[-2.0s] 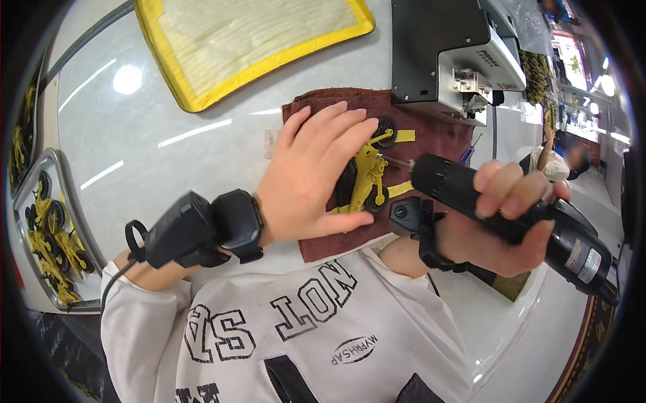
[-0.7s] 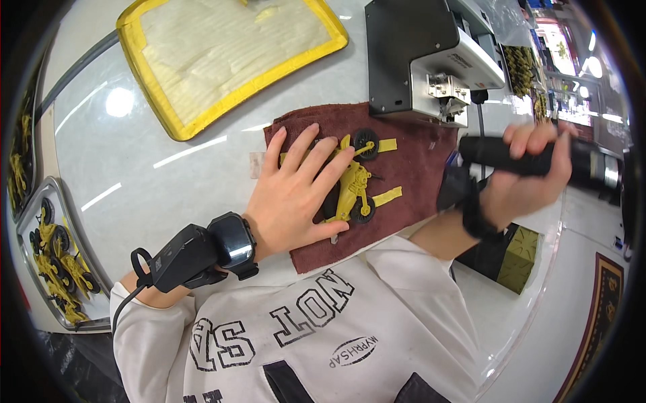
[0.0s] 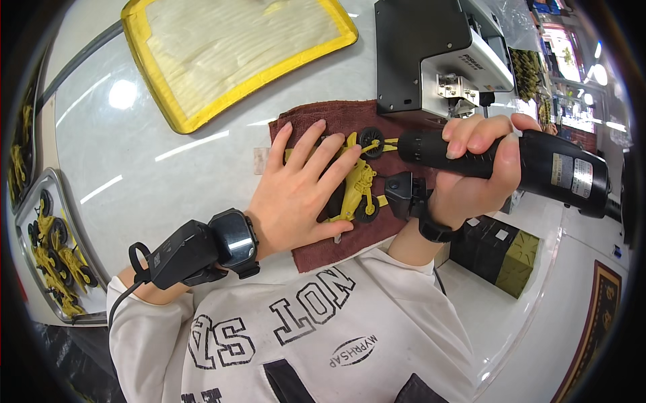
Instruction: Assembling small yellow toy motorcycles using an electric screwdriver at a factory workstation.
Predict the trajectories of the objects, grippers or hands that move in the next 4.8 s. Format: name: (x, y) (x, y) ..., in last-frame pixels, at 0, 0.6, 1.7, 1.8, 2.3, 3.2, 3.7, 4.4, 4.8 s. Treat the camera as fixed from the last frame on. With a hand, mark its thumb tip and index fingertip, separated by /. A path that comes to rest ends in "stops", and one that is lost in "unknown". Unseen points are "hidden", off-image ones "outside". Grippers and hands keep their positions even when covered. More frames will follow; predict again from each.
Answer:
black electric screwdriver: (505, 161) (526, 218) (509, 242) (512, 259) (511, 232) (553, 192) (553, 143) (518, 210) (512, 198)
yellow toy motorcycle: hidden outside outside outside (361, 171) (360, 173) (359, 174) stops
left hand: (344, 224)/(357, 150) (353, 218)/(377, 150) (254, 12)/outside (252, 5)/outside (343, 220)/(368, 160) (345, 215)/(360, 149) (343, 214)/(358, 149) (343, 215)/(348, 129) (343, 219)/(350, 130)
right hand: (507, 143)/(522, 109) (531, 231)/(549, 179) (524, 258)/(535, 217) (523, 269)/(534, 238) (536, 249)/(545, 206) (576, 185)/(583, 149) (557, 125)/(557, 106) (523, 212)/(545, 136) (512, 209)/(531, 120)

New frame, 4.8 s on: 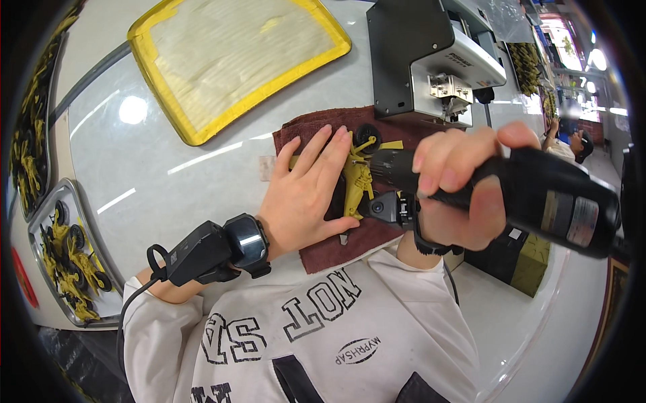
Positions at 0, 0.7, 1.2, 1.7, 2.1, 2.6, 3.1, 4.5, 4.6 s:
black electric screwdriver: (497, 189) (486, 175) (553, 132) (503, 216) (495, 186) (551, 191) (521, 195) (565, 161) (552, 124)
right hand: (496, 200)/(511, 112) (459, 196)/(480, 127) (569, 117)/(571, 98) (505, 244)/(531, 170) (484, 196)/(492, 140) (578, 192)/(578, 150) (548, 202)/(552, 132) (594, 150)/(590, 125) (574, 108)/(573, 91)

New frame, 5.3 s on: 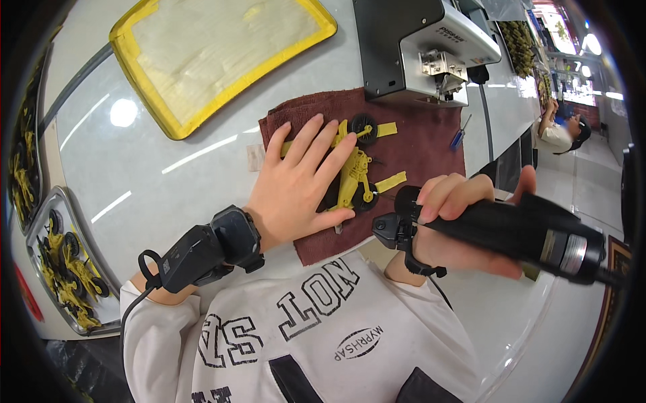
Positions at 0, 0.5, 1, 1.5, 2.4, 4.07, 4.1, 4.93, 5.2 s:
black electric screwdriver: (500, 228) (492, 245) (488, 226) (551, 202) (485, 253) (480, 257) (479, 256) (472, 259) (470, 252)
left hand: (345, 211)/(354, 137) (345, 213)/(354, 137) (346, 213)/(355, 139) (345, 212)/(352, 137) (350, 216)/(357, 145) (341, 218)/(366, 169) (341, 218)/(366, 168) stops
right hand: (517, 291)/(535, 161) (496, 305)/(522, 187) (469, 280)/(492, 175) (572, 272)/(597, 161) (509, 307)/(542, 198) (493, 316)/(528, 202) (491, 315)/(524, 200) (434, 308)/(488, 193) (419, 295)/(487, 206)

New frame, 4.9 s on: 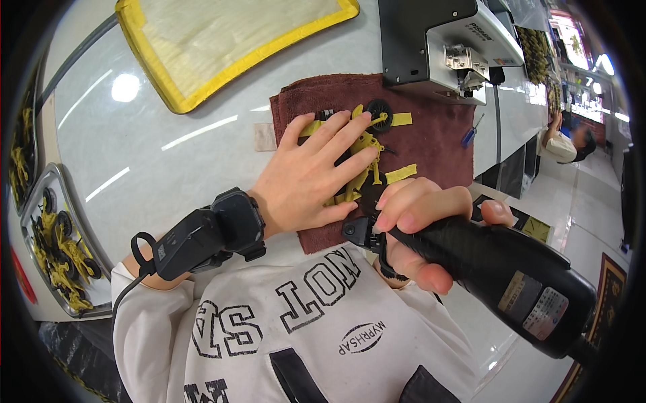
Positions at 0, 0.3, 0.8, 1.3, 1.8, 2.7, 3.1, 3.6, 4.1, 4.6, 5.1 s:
black electric screwdriver: (479, 262) (483, 262) (522, 158) (518, 158) (518, 159) (462, 115) (460, 121) stops
yellow toy motorcycle: (361, 156) (359, 155) (320, 186) (110, 216) hidden hidden hidden hidden hidden hidden hidden
yellow plastic tray: (232, 38) (232, 38) (232, 38) (232, 38) (232, 38) (232, 38) (232, 38) (232, 38) outside (129, 71) hidden
left hand: (345, 203)/(377, 152) (342, 202)/(375, 152) (302, 240)/(328, 177) (131, 248)/(95, 207) (131, 252)/(70, 209) (320, 147)/(330, 87) (296, 102)/(297, 88) (290, 92)/(287, 81) (211, 54)/(186, 21) (33, 190)/(40, 145) unknown
right hand: (443, 312)/(510, 198) (427, 297)/(507, 212) (525, 144)/(528, 127) (516, 142)/(522, 122) (529, 148)/(527, 128) (466, 122)/(468, 98) (452, 116)/(451, 92) (458, 113)/(456, 86) (489, 115)/(500, 96) (520, 169)/(525, 143) (522, 153)/(525, 126)

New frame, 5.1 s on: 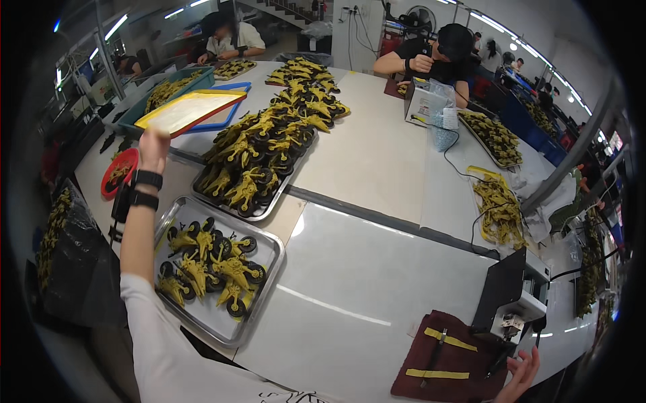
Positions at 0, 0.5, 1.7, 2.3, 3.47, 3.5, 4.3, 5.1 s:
black electric screwdriver: (502, 355) (502, 355) (502, 355) (502, 355) (498, 357) (498, 357) (524, 374) (526, 380)
yellow plastic tray: (192, 111) (213, 100) (213, 100) (213, 100) (213, 100) (213, 100) hidden hidden
metal tray piled with toy motorcycles: (254, 161) (254, 161) (336, 197) (396, 229) (423, 252) stops
yellow toy motorcycle: hidden hidden hidden hidden (371, 176) (372, 176) (435, 280) (447, 355)
left hand: (154, 126)/(159, 122) (196, 136)/(203, 153) (288, 179)/(281, 182) (351, 218)/(342, 211) (368, 190)/(369, 170) (369, 190)/(370, 170) (448, 300)/(463, 268) (439, 377)/(464, 347)
right hand: (525, 361)/(533, 348) (507, 369)/(513, 360) (479, 356)/(484, 343) (477, 362)/(482, 348) (502, 352)/(525, 338) (501, 350)/(524, 336) (522, 367)/(543, 355) (533, 380)/(546, 362)

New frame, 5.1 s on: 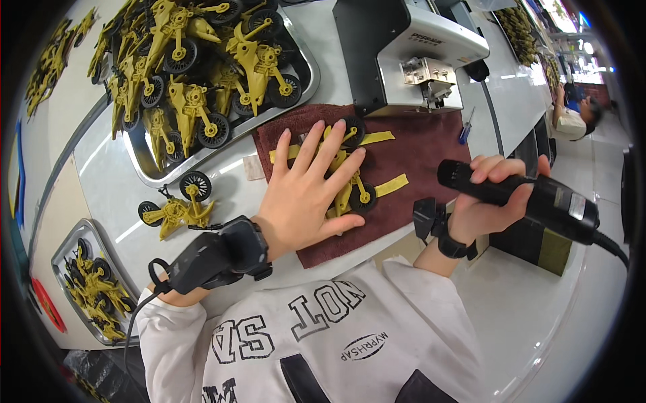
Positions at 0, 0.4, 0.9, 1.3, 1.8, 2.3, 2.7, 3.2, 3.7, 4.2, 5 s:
black electric screwdriver: (520, 196) (535, 194) (540, 192) (538, 183) (536, 180) (536, 192) (540, 173) (549, 81) (553, 104) (503, 142) (448, 144)
black and silver screw feeder machine: (407, 55) (408, 53) (400, 61) (403, 56) (407, 56) (415, 69) (415, 62) (408, 47) stops
left hand: (357, 217)/(364, 153) (446, 77)/(464, 37) (449, 50)/(434, 18) (462, 27)/(433, 0) (460, 39)/(432, 12) (466, 50)/(437, 23) (462, 46)/(435, 19) (472, 70)/(462, 25) (347, 221)/(347, 151) (343, 225)/(349, 173) (341, 225)/(347, 176)
right hand: (533, 196)/(541, 153) (549, 192)/(554, 155) (550, 187)/(553, 155) (551, 181)/(553, 148) (545, 171)/(549, 142) (549, 189)/(554, 158) (570, 198)/(561, 131) (558, 66)/(550, 43) (522, 66)/(557, 52) (469, 114)/(520, 62) (370, 149)/(441, 79)

